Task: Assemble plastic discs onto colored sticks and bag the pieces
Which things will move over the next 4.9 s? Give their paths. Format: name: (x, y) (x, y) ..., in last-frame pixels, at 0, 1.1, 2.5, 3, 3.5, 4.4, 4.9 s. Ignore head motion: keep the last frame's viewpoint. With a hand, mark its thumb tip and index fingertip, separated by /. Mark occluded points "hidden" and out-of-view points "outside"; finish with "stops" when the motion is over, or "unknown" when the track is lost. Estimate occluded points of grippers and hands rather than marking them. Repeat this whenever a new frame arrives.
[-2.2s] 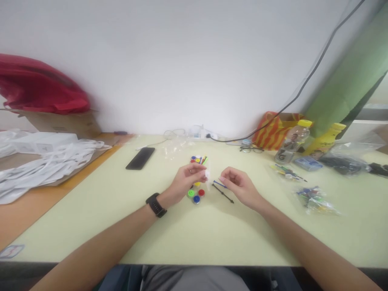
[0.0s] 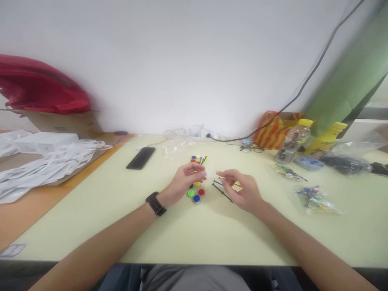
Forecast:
white disc on white stick: (206, 172) hidden (252, 172) stops
yellow plastic disc: (198, 184) (196, 183) (209, 186) (209, 185) (211, 184) (210, 181) (208, 183)
yellow plastic stick: (237, 186) (237, 186) (226, 179) (217, 178) (208, 183) (212, 183) (211, 183)
left hand: (206, 174)/(205, 171) (199, 187)/(203, 185) (217, 191)/(216, 188) (217, 190)/(215, 186) (218, 192)/(220, 184) (213, 187)/(218, 179) (210, 188)/(215, 184)
right hand: (224, 182)/(218, 177) (250, 172)/(244, 164) (229, 178)/(231, 180) (222, 178)/(218, 177) (220, 183)/(217, 182) (218, 186)/(217, 186) (217, 186)/(218, 186)

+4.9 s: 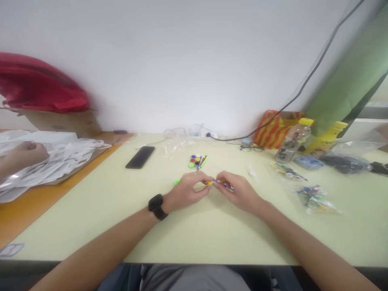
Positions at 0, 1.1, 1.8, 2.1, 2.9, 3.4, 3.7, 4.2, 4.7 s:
yellow plastic stick: (213, 183) (210, 182) (215, 191) (214, 187) (213, 182) (212, 180) (212, 180) (213, 182) (210, 179)
left hand: (211, 187)/(216, 183) (210, 178)/(209, 173) (215, 187)/(213, 182) (212, 182)/(211, 178) (214, 183)/(211, 180) (213, 181)/(211, 177) (213, 181)/(210, 177) (214, 183)/(212, 180) (211, 178)/(208, 174)
right hand: (217, 185)/(218, 186) (222, 181)/(216, 168) (216, 183)/(220, 191) (220, 180)/(219, 164) (215, 185)/(221, 193) (224, 171)/(217, 165) (230, 171)/(234, 191) (216, 183)/(216, 183) (225, 173)/(236, 194)

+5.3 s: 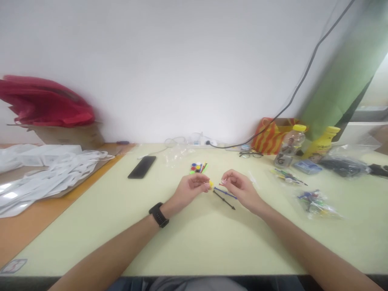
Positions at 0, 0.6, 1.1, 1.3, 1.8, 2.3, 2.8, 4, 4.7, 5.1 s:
yellow plastic disc: (211, 184) (210, 182) (209, 180) (208, 178) (206, 177) (203, 172) (206, 174) (239, 179) (244, 179) (248, 179)
yellow plastic stick: (212, 187) (210, 185) (209, 183) (208, 181) (206, 179) (203, 174) (206, 177) hidden hidden hidden
red plastic stick: (222, 185) (222, 185) (222, 185) (222, 185) (222, 185) (210, 202) (214, 211) stops
blue plastic stick: (226, 193) (226, 193) (226, 193) (226, 193) (226, 193) (209, 204) (212, 213) stops
black plastic stick: (224, 200) (224, 200) (224, 200) (224, 200) (224, 200) (215, 212) (212, 216) stops
left hand: (212, 186)/(210, 182) (209, 182)/(210, 179) (207, 180)/(207, 176) (205, 179)/(206, 176) (204, 177)/(205, 175) (200, 173)/(201, 171) (204, 177)/(204, 174) (207, 190)/(211, 185) (196, 179)/(203, 179) (186, 171)/(190, 174)
right hand: (222, 181)/(223, 183) (224, 180)/(225, 183) (223, 182)/(224, 184) (225, 179)/(226, 181) (236, 178)/(238, 181) (214, 207)/(213, 206) (220, 183)/(220, 185) (239, 181)/(241, 182) (243, 173)/(246, 173) (229, 190)/(222, 187)

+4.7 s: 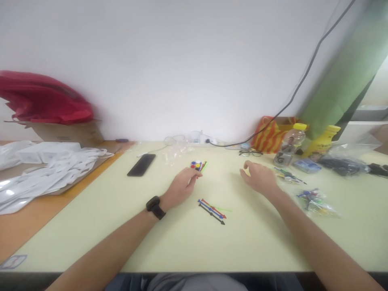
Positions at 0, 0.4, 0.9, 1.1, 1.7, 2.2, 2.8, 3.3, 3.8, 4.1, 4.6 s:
green plastic disc: hidden hidden hidden hidden hidden hidden (209, 185) (205, 184) (203, 189) (202, 193) (202, 195)
green plastic stick: (222, 209) (222, 209) (222, 209) (222, 209) (222, 209) (222, 209) (221, 198) (221, 189) (226, 183) stops
left hand: (195, 177)/(202, 177) (186, 169)/(189, 172) (185, 174)/(181, 182) (187, 172)/(181, 182) (210, 184)/(207, 200) (208, 186)/(210, 197) (213, 188)/(215, 184) (211, 185)/(213, 185) (213, 190)/(215, 191) (218, 195)/(220, 189) (221, 202)/(219, 195)
right hand: (243, 171)/(246, 171) (229, 188)/(222, 185) (224, 188)/(221, 186) (223, 191)/(221, 193) (223, 194)/(220, 194) (222, 191)/(217, 188) (225, 210)/(226, 213) (224, 199)/(222, 194) (225, 193)/(225, 185) (223, 191)/(225, 184) (224, 197)/(222, 187)

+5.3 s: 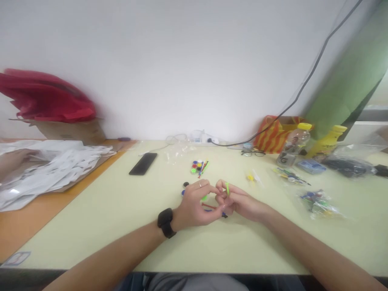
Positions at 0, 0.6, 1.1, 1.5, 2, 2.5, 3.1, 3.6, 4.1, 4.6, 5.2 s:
green plastic disc: (205, 198) (204, 196) (204, 196) (204, 196) (203, 196) (204, 195) (209, 188) (212, 183) (214, 186) (213, 186) (211, 188)
green plastic stick: (227, 188) (228, 189) (228, 189) (227, 188) (227, 188) (227, 188) (228, 184) (230, 177) (213, 188) stops
left hand: (221, 205)/(222, 198) (220, 204)/(222, 198) (221, 205)/(220, 200) (219, 203)/(220, 200) (217, 201)/(219, 199) (225, 206)/(220, 199) (210, 186)/(222, 182) (218, 190)/(216, 181) (218, 192)/(221, 184) (214, 191)/(221, 186) (212, 192)/(216, 188)
right hand: (226, 206)/(222, 194) (225, 205)/(223, 194) (227, 207)/(222, 194) (225, 206)/(222, 193) (225, 205)/(221, 192) (226, 206)/(222, 193) (229, 189)/(228, 188) (230, 175)/(228, 178) (221, 189)/(219, 187) (220, 191)/(218, 189) (219, 189)/(219, 192)

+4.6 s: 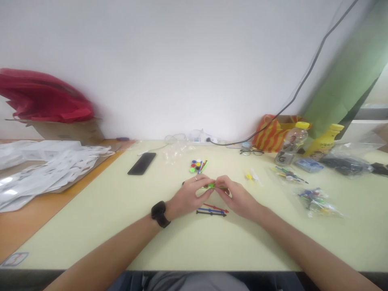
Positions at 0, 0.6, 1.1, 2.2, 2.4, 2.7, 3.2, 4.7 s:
green plastic stick: (211, 187) (213, 187) (208, 188) (215, 193) (216, 193) (211, 186) (211, 183) (213, 190)
left hand: (212, 190)/(219, 185) (210, 191)/(214, 187) (211, 184)/(211, 176) (214, 190)/(212, 185) (214, 188)/(212, 184) stops
right hand: (218, 190)/(216, 188) (217, 188)/(217, 191) (224, 181)/(225, 164) (217, 186)/(220, 192) (221, 184)/(218, 182) (222, 190)/(223, 169) (222, 191)/(216, 178) (217, 187)/(218, 187)

